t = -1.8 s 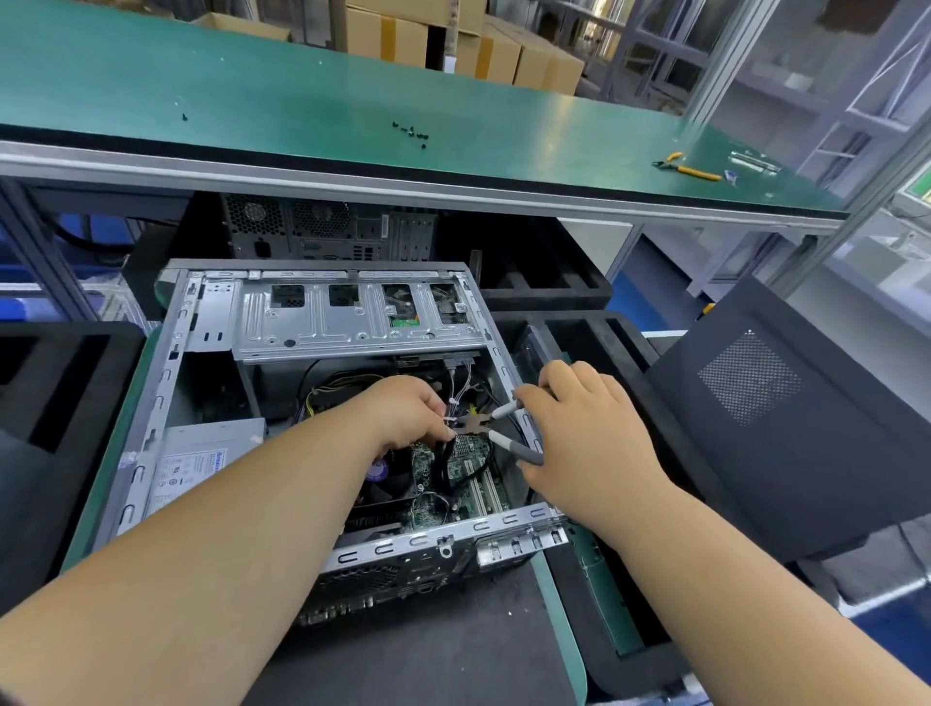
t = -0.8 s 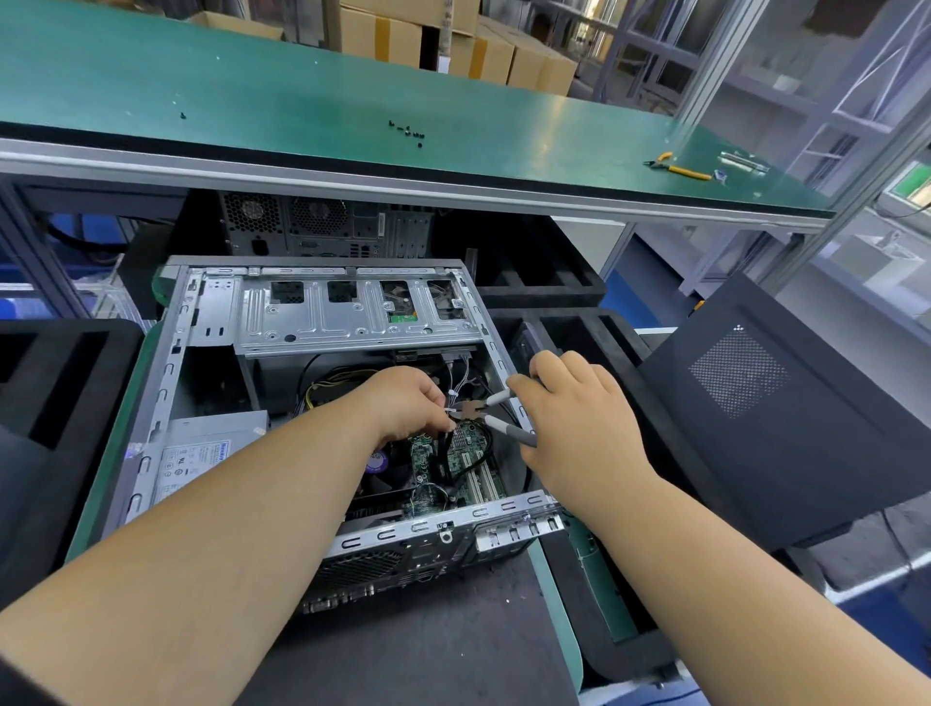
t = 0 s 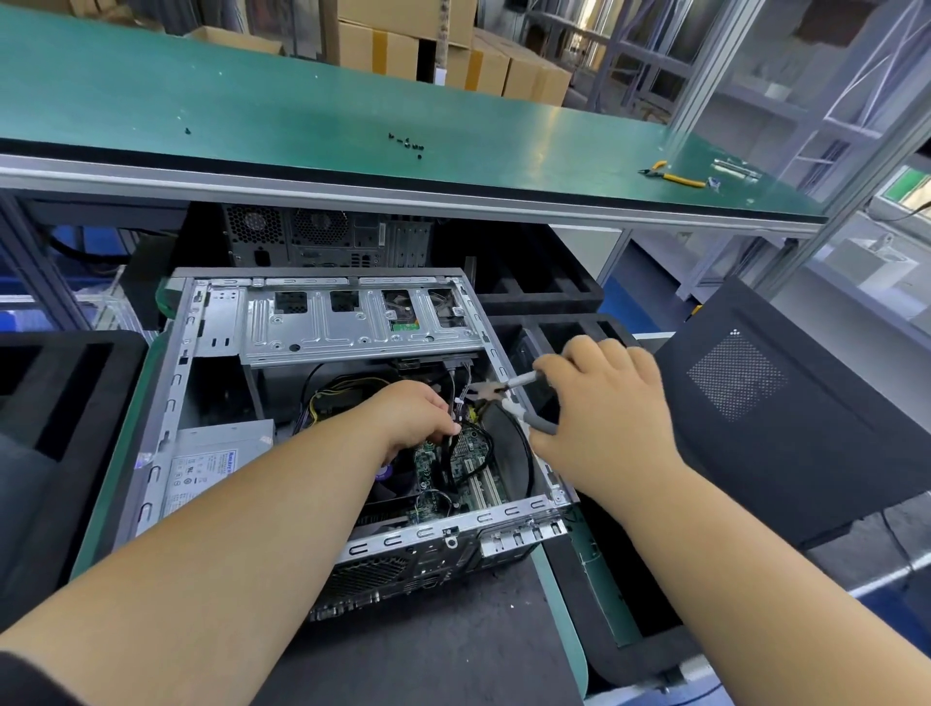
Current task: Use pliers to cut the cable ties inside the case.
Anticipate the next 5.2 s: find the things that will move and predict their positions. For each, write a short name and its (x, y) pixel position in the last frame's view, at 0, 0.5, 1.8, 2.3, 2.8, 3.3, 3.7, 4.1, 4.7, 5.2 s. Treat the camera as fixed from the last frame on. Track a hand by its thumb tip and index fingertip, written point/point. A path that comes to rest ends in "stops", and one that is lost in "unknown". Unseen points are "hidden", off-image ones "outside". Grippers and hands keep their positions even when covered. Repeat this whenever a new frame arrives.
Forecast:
gray-handled cutting pliers: (512, 397) (558, 363) (658, 370) (758, 426) (725, 406) (614, 426) (590, 442) (596, 476) (608, 534) (608, 534)
yellow and black screwdriver: hidden hidden hidden (667, 545) (667, 545) (667, 545) (667, 545) (668, 549) (670, 556) (653, 491)
left hand: (455, 430)/(447, 434) (439, 423)/(452, 425) (396, 314)/(415, 319) (590, 414)/(609, 419) (675, 435)/(677, 426) (575, 465)/(580, 460) (580, 469)/(554, 442) (570, 445)/(556, 433) (611, 451)/(598, 430) (645, 439)/(646, 405)
right hand: (533, 423)/(548, 375) (551, 386)/(544, 376) (650, 386)/(617, 380) (736, 428)/(702, 421) (718, 416)/(683, 405) (634, 437)/(633, 442) (599, 444)/(593, 452) (583, 505)/(577, 507) (634, 528)/(656, 500) (653, 485)/(656, 491)

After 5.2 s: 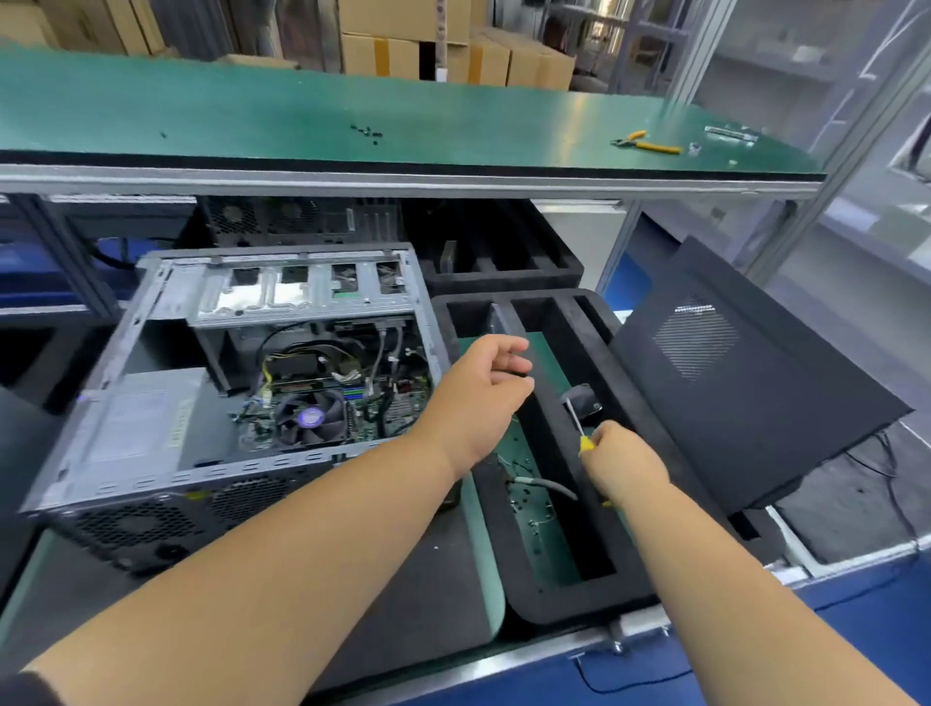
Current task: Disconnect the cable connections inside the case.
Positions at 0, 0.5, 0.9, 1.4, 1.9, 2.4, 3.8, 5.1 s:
yellow and black screwdriver: (586, 444) (477, 371) (344, 343) (323, 368) (328, 385) (329, 394) (575, 433) (578, 438)
left hand: (527, 373)/(532, 343) (261, 343)/(274, 319) (140, 396)/(153, 364) (145, 406)/(158, 373) (146, 409)/(158, 374) (143, 410)/(157, 374) (407, 350)/(420, 338) (356, 339)/(366, 325)
right hand: (588, 439)/(594, 446) (482, 368)/(480, 376) (356, 345)/(351, 341) (334, 366)/(336, 378) (340, 379)/(346, 388) (341, 387)/(346, 394) (580, 440)/(584, 433) (551, 385)/(565, 384)

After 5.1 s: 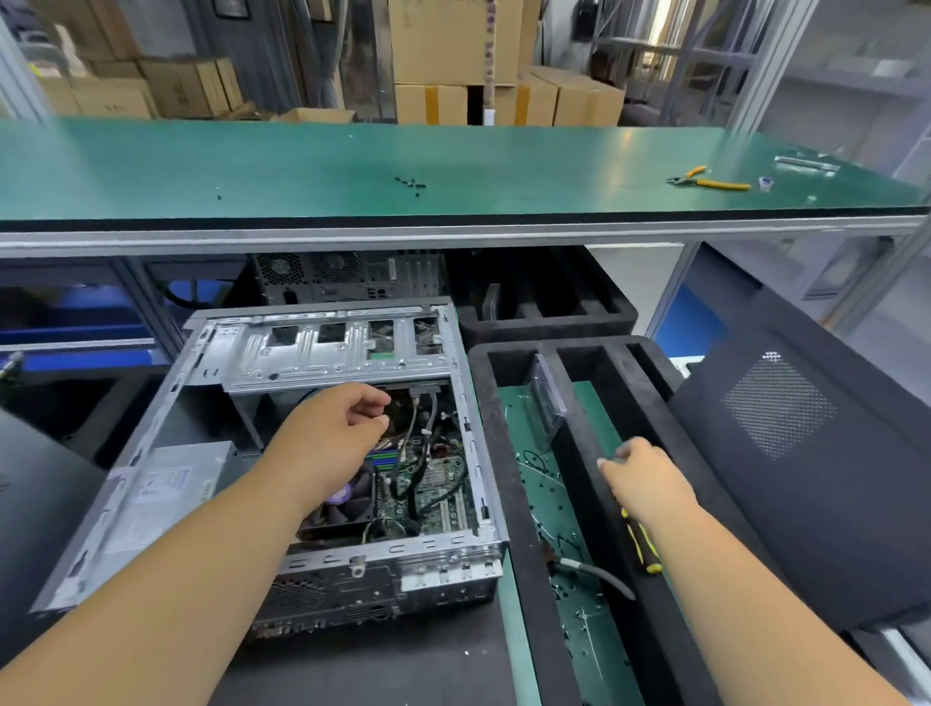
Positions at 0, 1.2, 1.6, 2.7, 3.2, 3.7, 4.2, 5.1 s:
black SATA cable with white tag: (415, 477) (415, 477) (415, 477) (408, 445) (397, 429) (397, 429) (397, 429) (347, 430)
left hand: (383, 415)/(394, 399) (395, 379)/(404, 364) (397, 383)/(407, 355) (385, 396)/(347, 396) (384, 411)/(413, 353) (379, 408)/(412, 349) (368, 388)/(406, 357) (347, 409)/(341, 425)
right hand: (601, 458)/(617, 455) (411, 396)/(430, 406) (405, 406)/(419, 428) (424, 394)/(452, 400) (431, 387)/(446, 393) (434, 390)/(441, 397) (418, 395)/(428, 416) (390, 486)/(442, 489)

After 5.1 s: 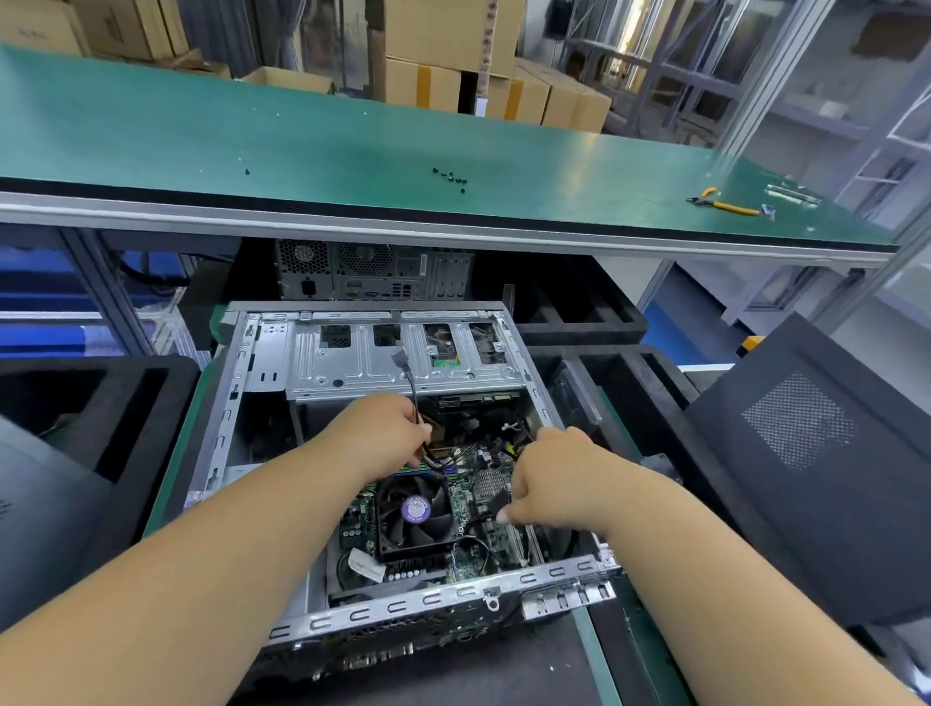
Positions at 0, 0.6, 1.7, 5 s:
black SATA cable with white tag: (425, 444) (430, 426) (424, 427) hidden
left hand: (427, 423)/(420, 439) (424, 448)/(422, 461) (423, 457)/(414, 454) (465, 478)/(474, 439)
right hand: (491, 508)/(545, 511) (507, 449)/(471, 427) (495, 455)/(494, 453) unknown

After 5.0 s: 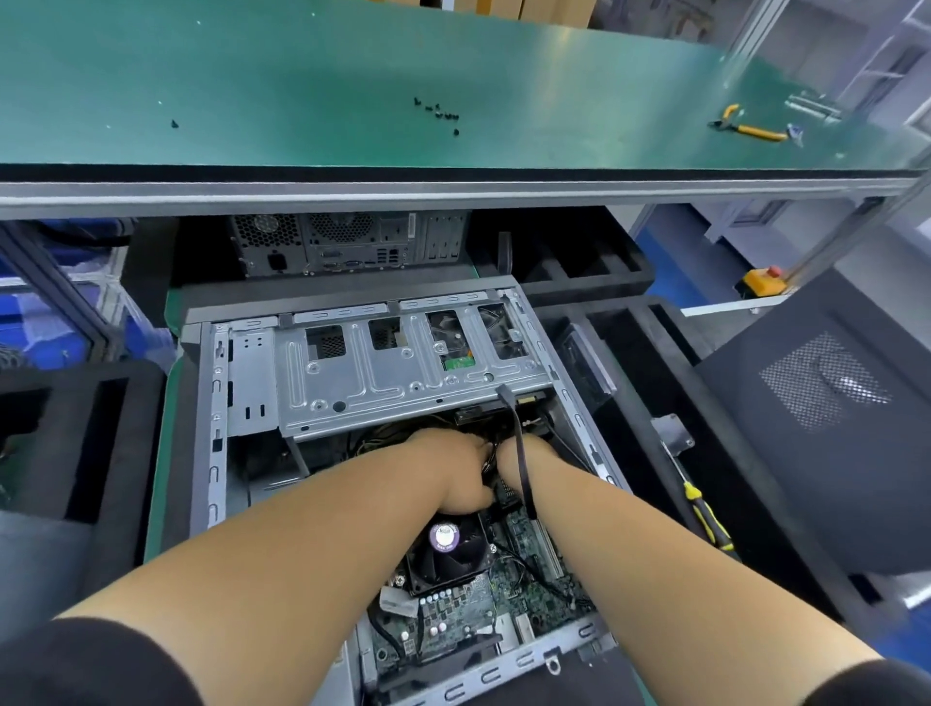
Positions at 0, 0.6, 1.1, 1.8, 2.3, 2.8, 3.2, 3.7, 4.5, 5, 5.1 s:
black SATA cable with white tag: hidden hidden hidden (591, 546) (679, 571) (609, 457) (784, 464) (633, 447) hidden hidden hidden
left hand: (491, 490)/(492, 436) (498, 491)/(486, 454) (499, 490)/(487, 452) (493, 474)/(498, 455) (493, 416)/(521, 439) (424, 398)/(440, 413) (520, 445)/(533, 448) (532, 449)/(554, 446) (498, 474)/(476, 470) (465, 470)/(455, 486) (456, 477)/(453, 488)

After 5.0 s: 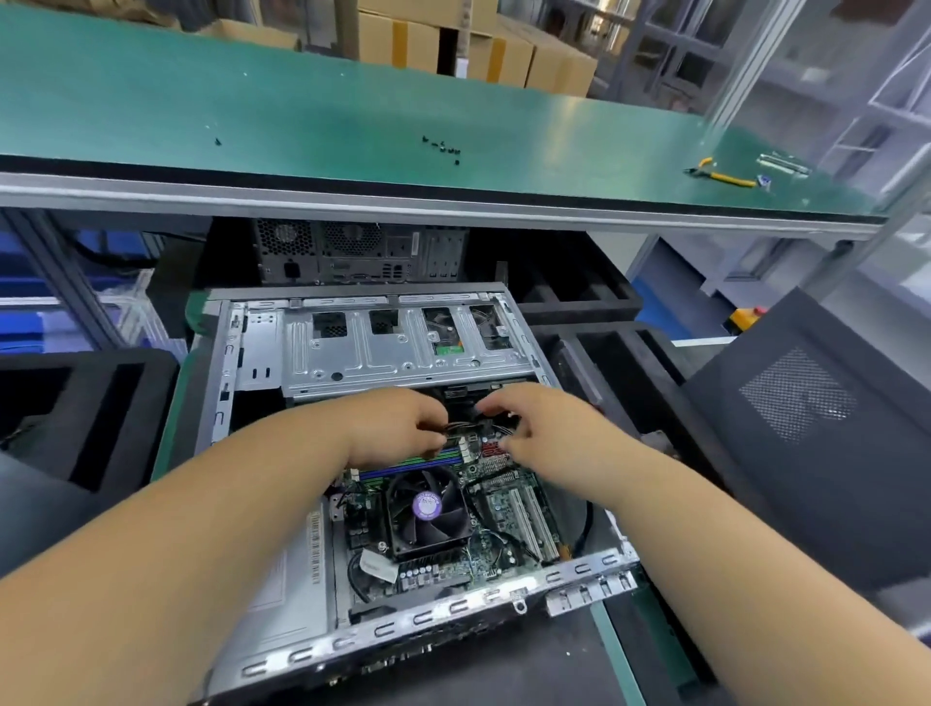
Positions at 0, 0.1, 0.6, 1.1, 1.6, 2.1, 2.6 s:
left hand: (448, 437)/(438, 450) (439, 442)/(436, 451) (359, 465)/(370, 435) (356, 449)/(388, 412) (349, 457)/(375, 435) (340, 464)/(368, 444) (344, 453)/(361, 444)
right hand: (501, 436)/(474, 408) (475, 450)/(453, 419) (449, 466)/(492, 481) (414, 448)/(429, 421) (425, 430)/(415, 424) stops

